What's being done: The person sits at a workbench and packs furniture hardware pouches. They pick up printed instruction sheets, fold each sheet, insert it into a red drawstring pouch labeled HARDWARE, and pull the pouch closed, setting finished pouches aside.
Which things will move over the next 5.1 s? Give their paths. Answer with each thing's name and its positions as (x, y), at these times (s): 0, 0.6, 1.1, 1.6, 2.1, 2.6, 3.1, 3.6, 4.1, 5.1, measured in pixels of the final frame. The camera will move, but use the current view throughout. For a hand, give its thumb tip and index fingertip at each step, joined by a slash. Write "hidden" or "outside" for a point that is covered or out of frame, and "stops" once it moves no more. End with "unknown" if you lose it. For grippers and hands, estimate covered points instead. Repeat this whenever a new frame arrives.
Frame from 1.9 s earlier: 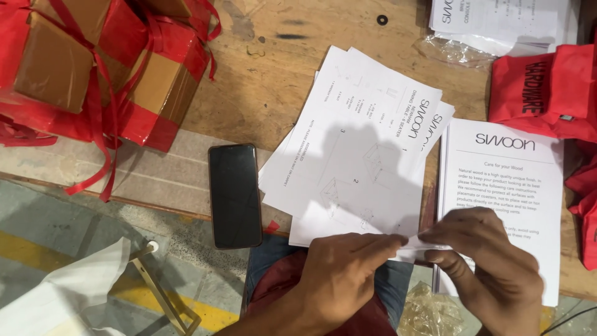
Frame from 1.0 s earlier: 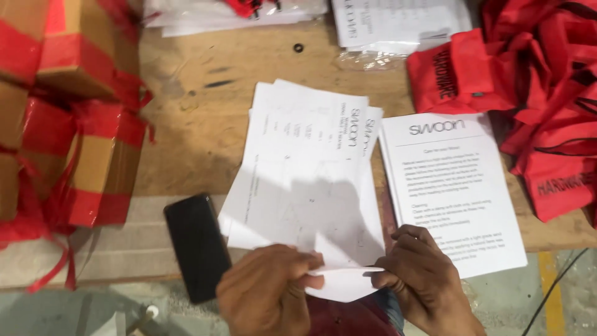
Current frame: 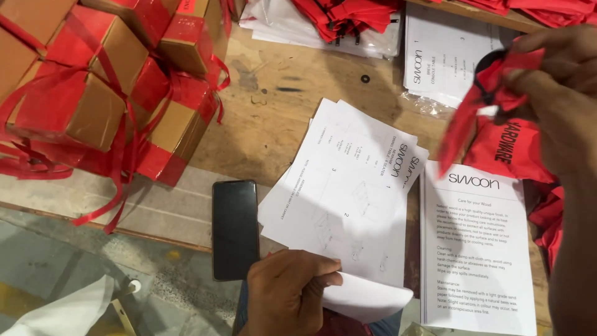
folded white instruction sheet: (364, 297) (362, 289) (442, 267) (424, 281) (428, 265) (428, 258) (425, 261) (423, 250) (423, 241) (417, 261)
red HARDWARE drawstring pouch: (487, 98) (358, 198) (378, 198) (377, 192) (374, 195) (375, 195) (373, 195) (369, 194) (363, 192) (368, 198)
left hand: (332, 268)/(329, 265) (331, 247)/(328, 242) (389, 216)/(377, 173) (392, 241)/(388, 220) (378, 251)/(390, 235) (379, 247)/(391, 241) (374, 253)/(388, 240) (372, 250)/(383, 241) (378, 245)/(383, 239) (378, 250)/(378, 241)
right hand: (512, 77)/(516, 65) (435, 257)/(421, 245) (470, 288)/(469, 275) (458, 293)/(464, 274) (450, 274)/(461, 254) (455, 271)/(474, 247) (450, 271)/(441, 259) (406, 276)/(415, 252) (398, 267)/(392, 248) (426, 253)/(434, 236)

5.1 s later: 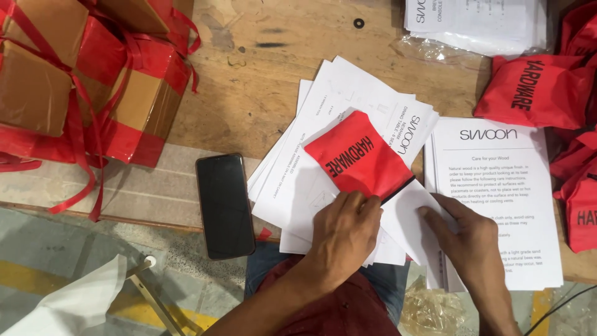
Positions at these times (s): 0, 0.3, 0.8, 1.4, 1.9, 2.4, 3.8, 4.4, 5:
folded white instruction sheet: (416, 222) (417, 225) (411, 223) (402, 227) (409, 244) (405, 238) (415, 230) (425, 239) (432, 249)
red HARDWARE drawstring pouch: (357, 159) (359, 159) (358, 158) (351, 158) (360, 161) (363, 173) (378, 182) (373, 193) (376, 193)
left hand: (372, 214)/(371, 204) (367, 221)/(375, 204) (366, 219)/(377, 201) (382, 207)/(385, 187) (415, 211)/(414, 191) (362, 225)/(346, 190) (384, 243)/(369, 197) (428, 248)/(397, 181) (420, 238)/(424, 220)
right hand: (426, 214)/(435, 194) (437, 198)/(429, 216) (433, 196)/(420, 211) (422, 200)/(414, 220) (421, 224)/(411, 219) (425, 232)/(417, 228) (438, 232)/(429, 229) (449, 237)/(441, 231) (446, 234)/(435, 228)

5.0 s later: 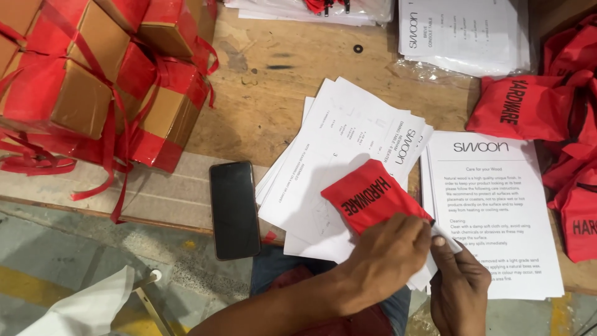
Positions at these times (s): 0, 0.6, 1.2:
folded white instruction sheet: (429, 257) (437, 244) (429, 236)
left hand: (417, 241)/(420, 225) (417, 257)/(421, 240) (400, 254)/(405, 240)
right hand: (442, 242)/(431, 236) (445, 235)/(437, 228) (420, 243)/(410, 239)

